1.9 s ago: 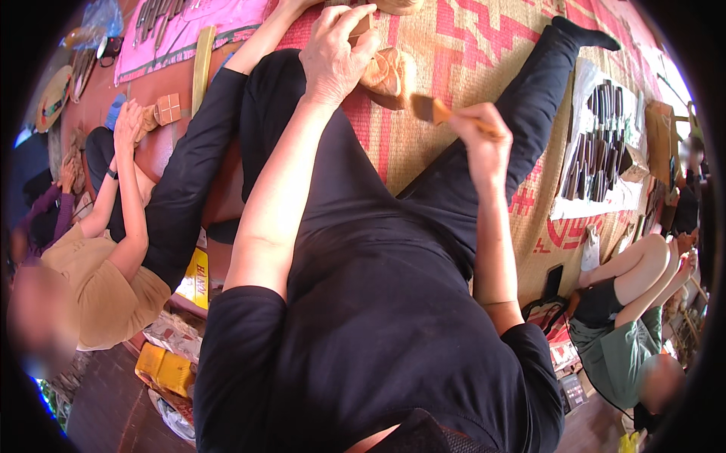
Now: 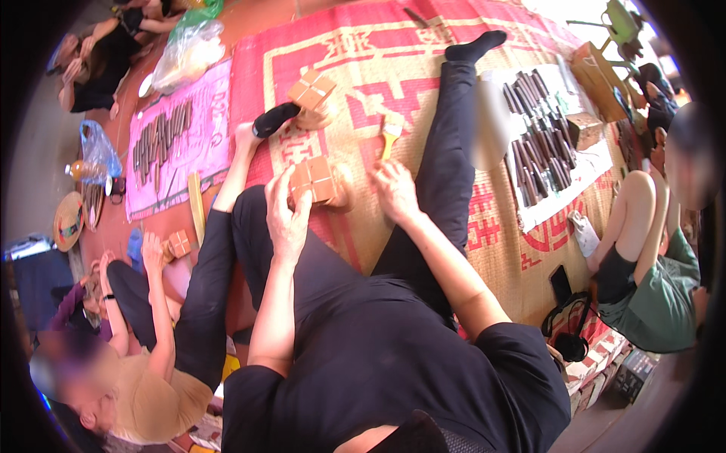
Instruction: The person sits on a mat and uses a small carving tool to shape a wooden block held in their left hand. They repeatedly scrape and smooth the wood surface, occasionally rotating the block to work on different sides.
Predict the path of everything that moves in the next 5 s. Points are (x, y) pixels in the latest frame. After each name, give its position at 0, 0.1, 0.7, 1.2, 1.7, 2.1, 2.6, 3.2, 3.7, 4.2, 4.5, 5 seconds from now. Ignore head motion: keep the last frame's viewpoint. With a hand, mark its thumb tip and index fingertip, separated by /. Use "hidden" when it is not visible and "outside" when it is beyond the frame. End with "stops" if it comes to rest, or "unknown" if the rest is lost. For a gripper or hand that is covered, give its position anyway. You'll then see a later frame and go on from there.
carved wooden figurine with block top: (322, 183) (326, 181) (332, 183) (334, 180) (337, 170) (336, 169) (335, 168) (331, 164) (345, 153) (349, 153) (351, 151) (346, 154)
left hand: (308, 193)/(293, 168) (311, 190)/(298, 165) (325, 199)/(314, 168) (335, 197)/(330, 154) (333, 179)/(325, 139) (332, 167)/(324, 135) (332, 165)/(323, 137) (348, 167)/(334, 137) (361, 166)/(344, 136) stops
right hand: (380, 184)/(372, 171) (375, 194)/(366, 185) (372, 195)/(367, 192) (373, 196)/(364, 191) (368, 197)/(359, 192) (361, 195)/(356, 192) (364, 198)/(358, 194) (368, 196)/(367, 193) (381, 193)/(379, 192) (387, 193)/(385, 191) stops

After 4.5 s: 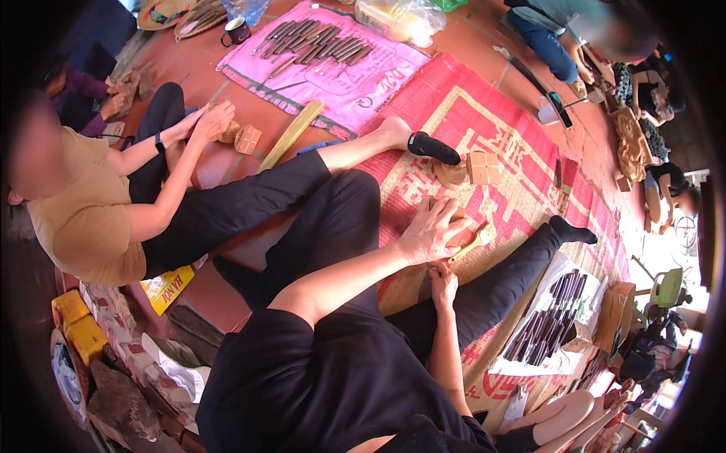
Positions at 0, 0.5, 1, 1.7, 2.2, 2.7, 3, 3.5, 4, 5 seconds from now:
carved wooden figurine with block top: (458, 230) (457, 230) (439, 224) stops
thin flat metal carving chisel: (289, 86) (289, 86) (289, 86) (299, 98) (324, 94) (426, 180) (447, 217) (440, 232) (429, 238) (465, 271)
left hand: (456, 249)/(469, 220) (457, 249)/(470, 218) (325, 109)/(318, 91) (294, 101)/(291, 97) (325, 87)/(325, 77) (417, 169)/(422, 123) (435, 204)/(448, 154) (423, 223)/(447, 176) (413, 224)/(438, 179) (456, 251)/(458, 209)
right hand: (433, 270)/(431, 264) (433, 271)/(432, 266) (431, 272)/(433, 273) (432, 276)/(435, 277) (427, 269)/(431, 270) (423, 259)/(428, 260) (423, 256)/(427, 257) (427, 253)/(431, 254) (440, 248)/(448, 241) (426, 263)/(458, 241)

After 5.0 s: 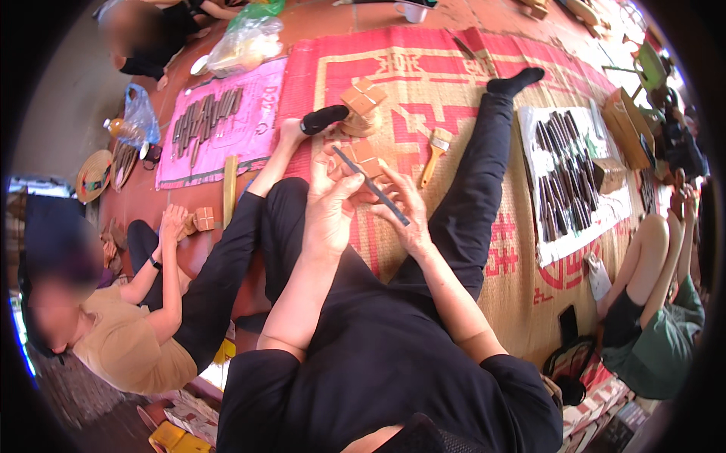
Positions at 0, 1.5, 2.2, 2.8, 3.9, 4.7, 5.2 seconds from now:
carved wooden figurine with block top: (361, 161) (370, 172) (361, 168) stops
thin flat metal carving chisel: (371, 186) (454, 177) (417, 186) (401, 161) (392, 158) stops
left hand: (358, 176)/(338, 145) (367, 176)/(355, 140) (362, 165)/(344, 133) (377, 144)/(363, 118) stops
right hand: (372, 208)/(388, 170) (428, 173)/(429, 173) (397, 191)/(398, 194) (381, 174)/(383, 169) (378, 170)/(379, 165) stops

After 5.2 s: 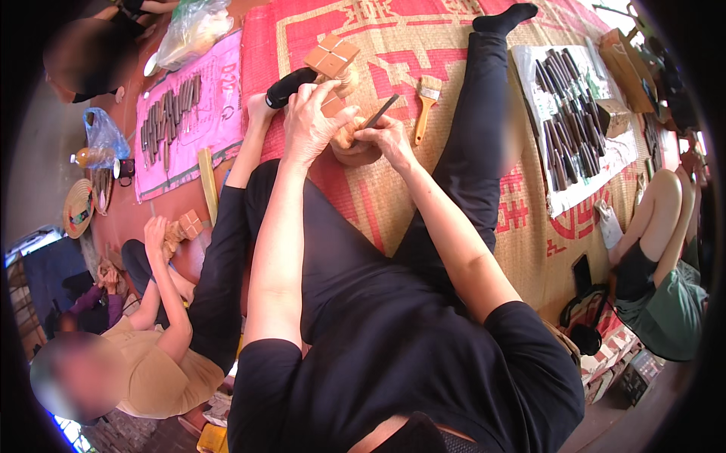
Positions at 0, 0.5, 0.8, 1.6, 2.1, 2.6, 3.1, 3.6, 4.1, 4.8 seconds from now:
thin flat metal carving chisel: (375, 118) (395, 115) (379, 119) (375, 119) (394, 115) (393, 117) (386, 123) (379, 122) (393, 116) (414, 135)
right hand: (361, 132)/(362, 126) (372, 123)/(373, 121) (365, 129)/(366, 125) (360, 133)/(361, 126) (374, 121)/(376, 118) (372, 124)/(376, 123) (368, 131)/(369, 128) (365, 130)/(366, 127) (371, 123)/(373, 119) (396, 139)/(402, 140)

